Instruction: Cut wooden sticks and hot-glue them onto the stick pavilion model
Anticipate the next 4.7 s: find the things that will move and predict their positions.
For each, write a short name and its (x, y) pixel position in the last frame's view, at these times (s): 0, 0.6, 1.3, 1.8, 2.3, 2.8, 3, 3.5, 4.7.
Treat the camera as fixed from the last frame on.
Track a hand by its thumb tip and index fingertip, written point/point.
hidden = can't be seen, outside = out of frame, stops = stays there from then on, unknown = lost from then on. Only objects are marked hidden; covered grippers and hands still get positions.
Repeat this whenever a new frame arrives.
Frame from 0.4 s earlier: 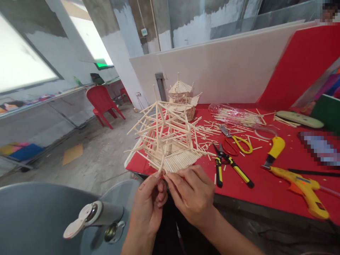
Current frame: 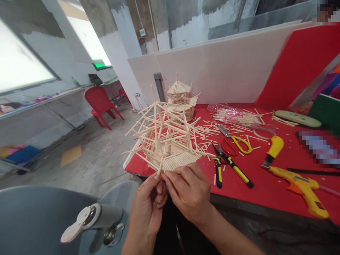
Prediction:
left hand: (161, 174)/(160, 183) (162, 176)/(158, 186) (161, 173)/(158, 181) (161, 175)/(159, 181) (162, 174)/(159, 184) (163, 174)/(160, 181) (158, 178)/(152, 175) (155, 178)/(161, 169) (157, 173)/(166, 169)

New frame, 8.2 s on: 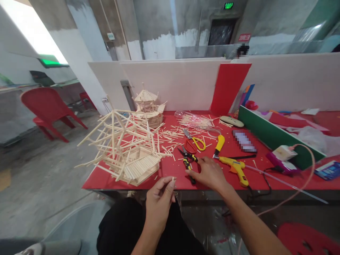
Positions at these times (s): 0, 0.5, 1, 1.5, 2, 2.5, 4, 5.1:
red and yellow handled scissors: (193, 142) (190, 139) (211, 170) (204, 213) (206, 228) (209, 238) (182, 144) (181, 147)
short wooden stick: (173, 180) (180, 170) (177, 175) (173, 196) (176, 206) (179, 210) (161, 197) (125, 186)
left hand: (175, 181)/(175, 179) (182, 171)/(182, 171) (177, 176)/(180, 176) (176, 199)/(184, 197) (180, 209)/(186, 224) (183, 217)/(190, 232) (161, 201)/(164, 196) (118, 195)/(126, 188)
right hand: (189, 169)/(198, 161) (189, 141)/(192, 138) (201, 173)/(202, 166) (196, 222)/(199, 200) (209, 238)/(203, 225) (212, 249)/(206, 239) (186, 145)/(191, 143) unknown

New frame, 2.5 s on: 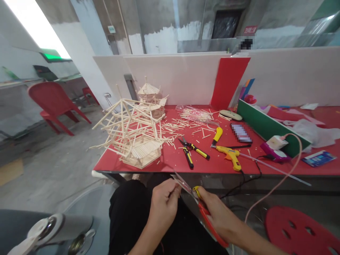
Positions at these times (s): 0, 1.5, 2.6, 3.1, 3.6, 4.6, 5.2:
red and yellow handled scissors: (201, 205) (181, 133) stops
yellow hot glue gun: (231, 154) (231, 154) hidden hidden (179, 149) (152, 146) (152, 146)
short wooden stick: (177, 181) (162, 169) (132, 162) (131, 158) (130, 165) (130, 158) (130, 158)
left hand: (180, 186)/(185, 196) (162, 172)/(164, 169) (126, 169)/(133, 163) (125, 163)/(132, 161) (124, 172)/(132, 168) (124, 162)/(130, 162) (125, 162)/(131, 162)
right hand: (204, 213)/(199, 206) (185, 133)/(190, 132) unknown

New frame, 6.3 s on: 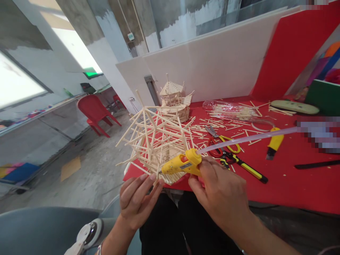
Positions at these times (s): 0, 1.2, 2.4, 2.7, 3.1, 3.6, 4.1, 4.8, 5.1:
yellow hot glue gun: (185, 163) (190, 166) (195, 171) stops
right hand: (196, 171)/(197, 158) (201, 173)/(201, 163) (208, 178)/(209, 171) stops

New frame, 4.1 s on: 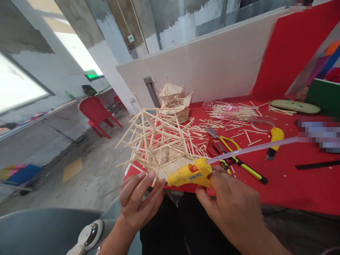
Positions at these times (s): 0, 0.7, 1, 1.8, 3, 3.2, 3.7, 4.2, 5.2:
yellow hot glue gun: (193, 174) (193, 173) (193, 173) (191, 170) (185, 165) (185, 165) (186, 165) (190, 171) (193, 170)
left hand: (157, 182)/(163, 183) (156, 183)/(162, 186) (156, 183)/(163, 186) (156, 186)/(159, 188) (157, 186)/(160, 187) (157, 185)/(161, 188) (157, 187)/(161, 188) (156, 185)/(158, 187) (157, 187)/(158, 189)
right hand: (206, 181)/(206, 173) (209, 182)/(206, 171) (207, 180)/(207, 172) (204, 179)/(204, 171) (197, 174)/(198, 161) (197, 174)/(198, 161) (197, 174)/(199, 162) (203, 179)/(204, 171) (205, 179)/(208, 170)

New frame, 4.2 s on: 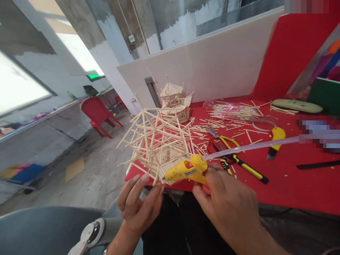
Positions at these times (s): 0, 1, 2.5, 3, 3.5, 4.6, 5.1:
yellow hot glue gun: (190, 170) (193, 169) hidden (300, 180) stops
short wooden stick: hidden hidden (257, 150) (248, 141) (171, 198) (210, 200) (182, 205)
left hand: (157, 184)/(159, 186) (157, 186)/(159, 187) (237, 187)/(239, 185) (222, 191)/(227, 192) (170, 203)/(174, 206) (217, 208)/(214, 208) (178, 204)/(180, 205)
right hand: (203, 178)/(203, 170) (205, 178)/(207, 169) (264, 153)/(264, 152) (247, 146)/(247, 146) (180, 206)/(173, 200) (214, 196)/(206, 197) (192, 205)/(189, 206)

